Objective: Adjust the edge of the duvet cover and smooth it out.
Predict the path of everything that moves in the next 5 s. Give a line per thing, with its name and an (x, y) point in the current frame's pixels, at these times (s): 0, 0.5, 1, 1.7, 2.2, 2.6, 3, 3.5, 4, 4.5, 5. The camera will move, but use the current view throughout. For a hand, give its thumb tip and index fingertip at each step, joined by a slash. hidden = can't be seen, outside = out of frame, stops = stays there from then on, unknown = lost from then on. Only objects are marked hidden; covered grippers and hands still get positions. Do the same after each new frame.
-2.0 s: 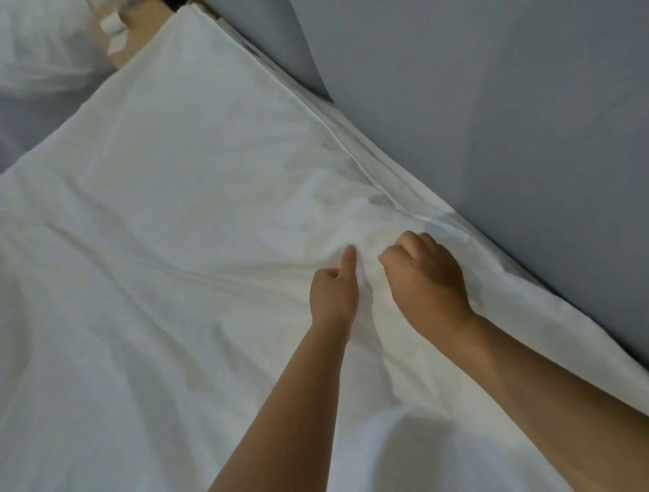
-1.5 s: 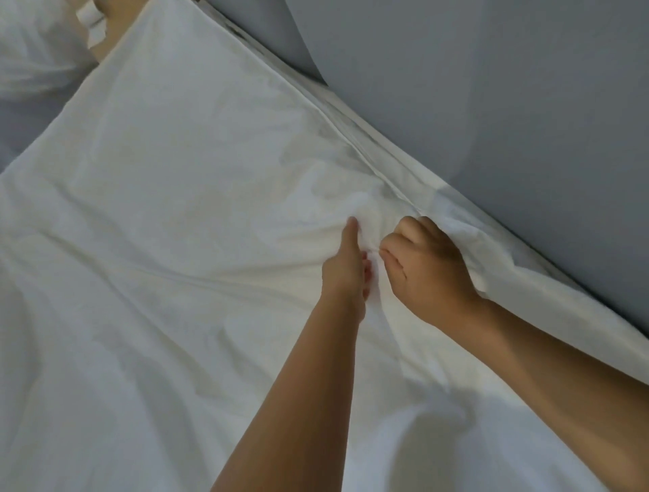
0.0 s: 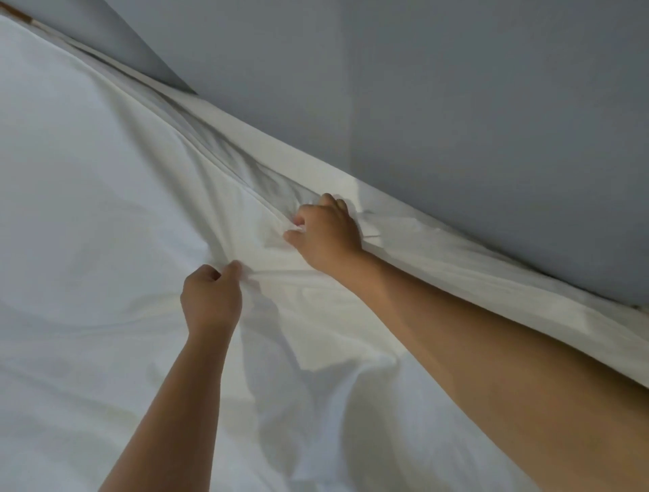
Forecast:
white duvet cover: (182, 254) (164, 262) (179, 266) (210, 402) outside outside outside outside outside outside outside
left hand: (236, 264)/(221, 289) (212, 285)/(205, 299) (266, 268)/(252, 277) (347, 473)/(342, 457) outside outside outside outside outside outside outside
right hand: (288, 226)/(300, 223) (265, 241)/(270, 249) (316, 176)/(326, 187) outside/(338, 465) outside outside outside outside outside outside outside

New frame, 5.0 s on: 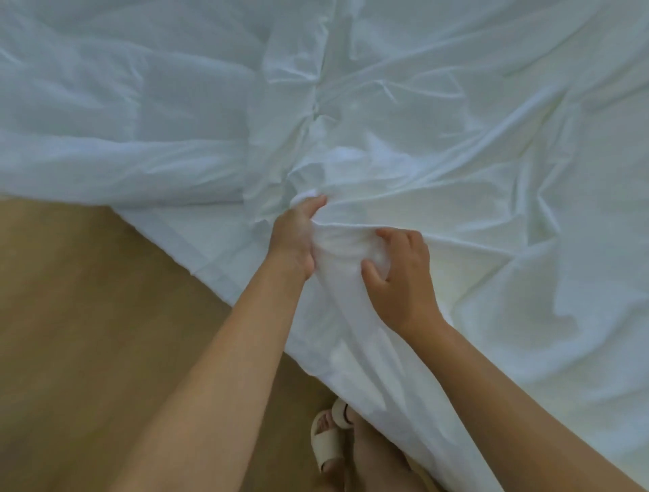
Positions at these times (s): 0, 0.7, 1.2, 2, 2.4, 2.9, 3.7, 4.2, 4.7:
white duvet cover: (467, 183) (399, 132) (332, 113) (362, 113) (371, 140) (379, 138) (406, 152) (367, 121) (333, 97)
left hand: (325, 203)/(333, 200) (318, 170)/(305, 165) (213, 157)/(230, 151) (261, 103)/(268, 105) (278, 110)/(293, 121) (313, 171)/(316, 157) (261, 161)/(253, 160) (240, 150)/(244, 155) (199, 121)/(198, 127)
right hand: (367, 260)/(376, 229) (302, 202)/(315, 176) (249, 175)/(290, 145) (264, 200)/(320, 153) (294, 204)/(326, 186) (328, 179)/(325, 183) (363, 216)/(366, 206) (292, 188)/(296, 162) (268, 177)/(277, 176)

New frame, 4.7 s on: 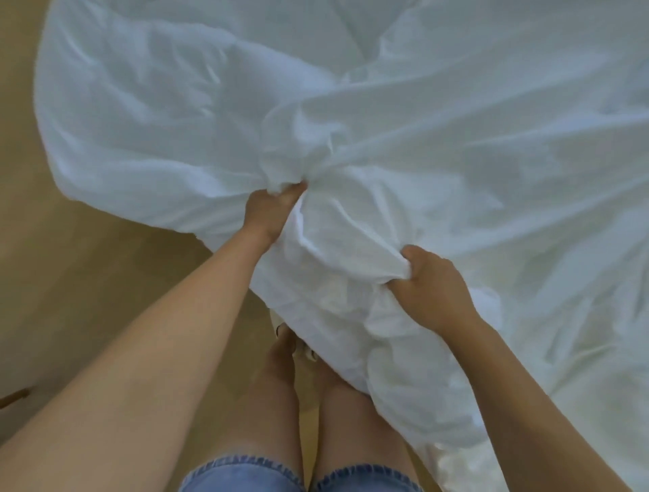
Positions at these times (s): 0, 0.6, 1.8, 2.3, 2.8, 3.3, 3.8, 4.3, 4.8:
white duvet cover: (477, 193) (464, 191) (560, 143) (450, 40) (355, 38) (368, 79) (468, 117) (482, 139) (502, 126)
left hand: (304, 181)/(302, 187) (342, 236)/(339, 236) (344, 63)/(366, 83) (212, 49)/(199, 31) (218, 1)/outside (285, 163)/(295, 158) (338, 160)/(337, 174) (343, 102)/(357, 111) (353, 156)/(355, 169)
right hand: (386, 274)/(396, 272) (364, 235)/(362, 229) (450, 197)/(469, 158) (314, 40)/(351, 42) (213, 37)/(257, 47) (322, 116)/(307, 141) (437, 93)/(439, 118) (388, 190)/(404, 139) (416, 192)/(411, 199)

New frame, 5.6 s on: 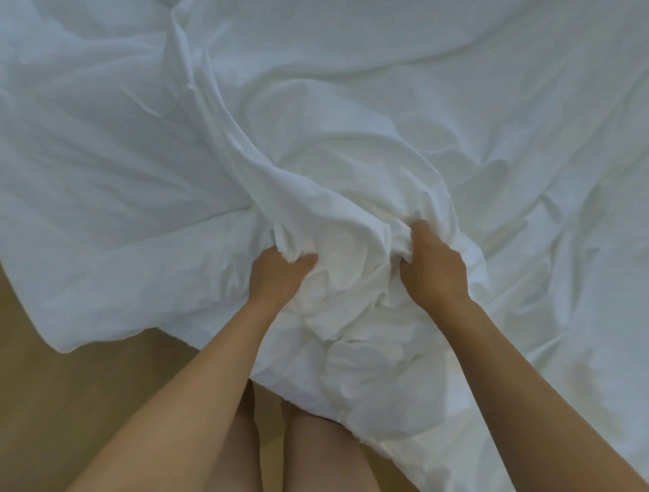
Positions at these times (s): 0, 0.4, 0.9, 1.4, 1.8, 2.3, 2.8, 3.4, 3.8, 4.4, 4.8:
white duvet cover: (446, 193) (419, 200) (354, 161) (354, 161) (435, 148) (435, 148) (435, 148) (435, 148) (435, 148) (360, 213) (367, 232)
white quilted duvet insert: (112, 172) (104, 174) (101, 168) (122, 153) (122, 131) (218, 97) (509, 236) (484, 246) (505, 211) (460, 205) (456, 203)
left hand: (316, 248)/(301, 250) (233, 245)/(228, 247) (165, 240)/(161, 244) (66, 200)/(46, 197) (69, 144)/(47, 131) (190, 132)/(193, 73) (627, 272)/(584, 192) (544, 281)/(547, 231) (393, 205)/(372, 155) (349, 206)/(338, 194) (351, 210)/(344, 197)
right hand: (409, 251)/(410, 229) (451, 268)/(456, 262) (284, 230)/(303, 197) (181, 198)/(204, 176) (66, 120)/(101, 104) (248, 20)/(259, 34) outside (622, 346)/outside (431, 203)/(472, 186) (377, 197)/(382, 185) (388, 208)/(385, 193)

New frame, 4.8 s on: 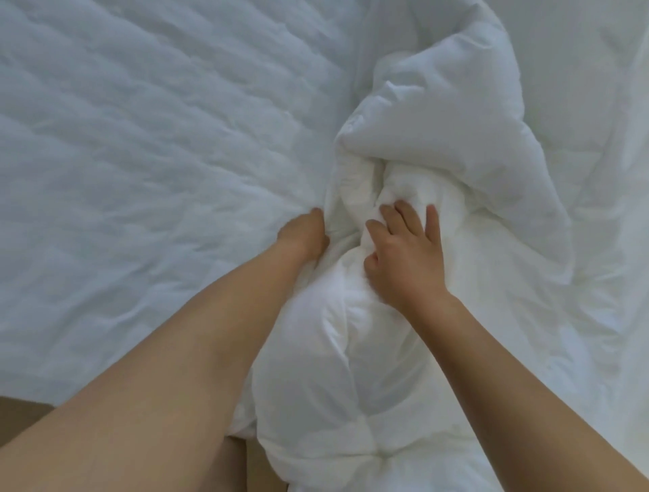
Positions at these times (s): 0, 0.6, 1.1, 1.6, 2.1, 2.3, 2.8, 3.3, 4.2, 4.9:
white duvet cover: (330, 238) (235, 318) (270, 322) (289, 277) (269, 282) (281, 291) (264, 286) (263, 261) (217, 208) (149, 66)
white quilted duvet insert: (446, 233) (451, 254) stops
left hand: (325, 232)/(313, 214) (97, 294)/(100, 306) (316, 257)/(307, 272) (262, 306)/(270, 307) (231, 300)/(224, 319) (261, 254)/(252, 258) (246, 220)/(242, 243) (220, 197)/(208, 224) (157, 147)/(157, 164) (26, 150)/(24, 154)
right hand: (383, 248)/(375, 226) (269, 264)/(287, 255) (267, 287)/(255, 280) (245, 340)/(250, 329) (211, 410)/(245, 412) (207, 432)/(243, 430) (260, 207)/(282, 211) (261, 137)/(253, 132) (154, 72)/(162, 79) outside

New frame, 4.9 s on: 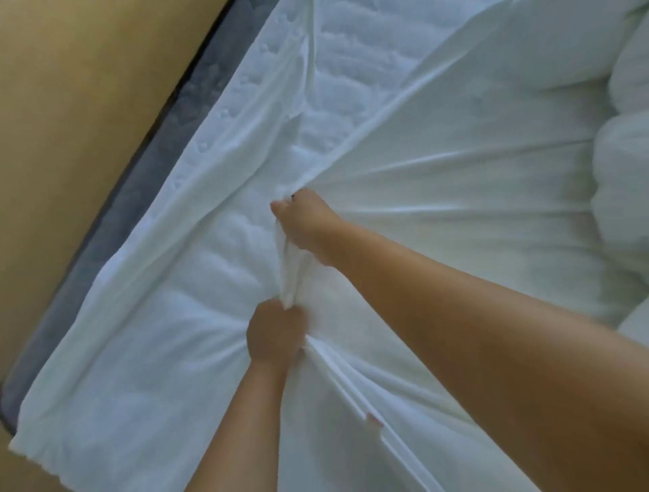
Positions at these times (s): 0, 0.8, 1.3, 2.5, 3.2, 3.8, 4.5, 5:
white duvet cover: (426, 233) (447, 285) (316, 227) (442, 341) stops
white quilted duvet insert: (621, 152) (621, 152) (621, 152) (621, 152) (621, 152) outside (336, 234) (280, 231)
left hand: (294, 318)/(295, 326) (369, 190)/(375, 195) (238, 172)/(240, 190) outside/(458, 462) outside unknown
right hand: (274, 202)/(272, 213) (383, 116)/(413, 149) (253, 84)/(254, 80) outside unknown

